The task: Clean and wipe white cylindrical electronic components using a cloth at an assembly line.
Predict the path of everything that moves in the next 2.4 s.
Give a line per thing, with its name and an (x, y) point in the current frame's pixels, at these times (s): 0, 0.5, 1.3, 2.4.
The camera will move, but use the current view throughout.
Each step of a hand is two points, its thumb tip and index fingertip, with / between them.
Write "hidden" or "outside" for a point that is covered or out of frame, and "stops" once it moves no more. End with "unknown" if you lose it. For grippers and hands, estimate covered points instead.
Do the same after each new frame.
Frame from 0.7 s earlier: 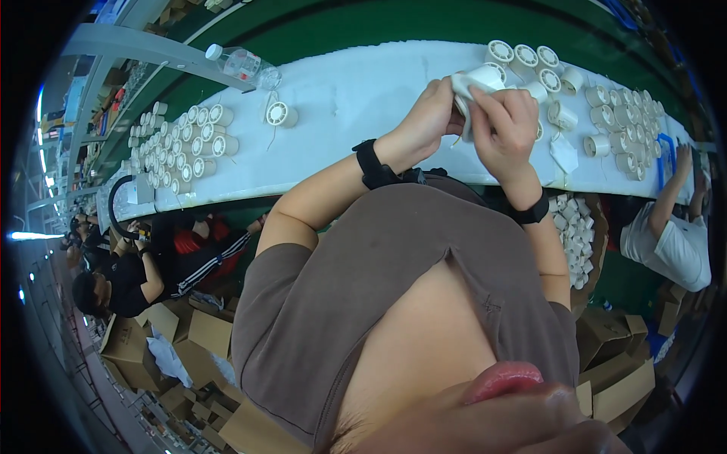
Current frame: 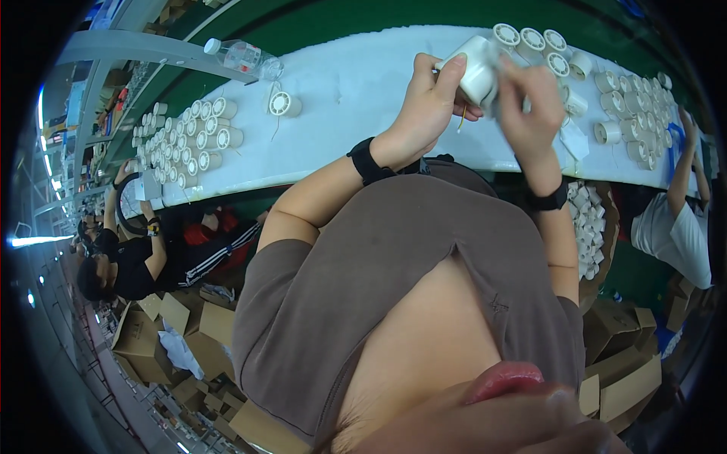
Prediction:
pale wiping cloth: (500, 70) (539, 70) (479, 72) (484, 62)
right hand: (496, 83)/(493, 72) (518, 64)/(518, 52) (466, 79)/(470, 47) (532, 61)/(505, 36)

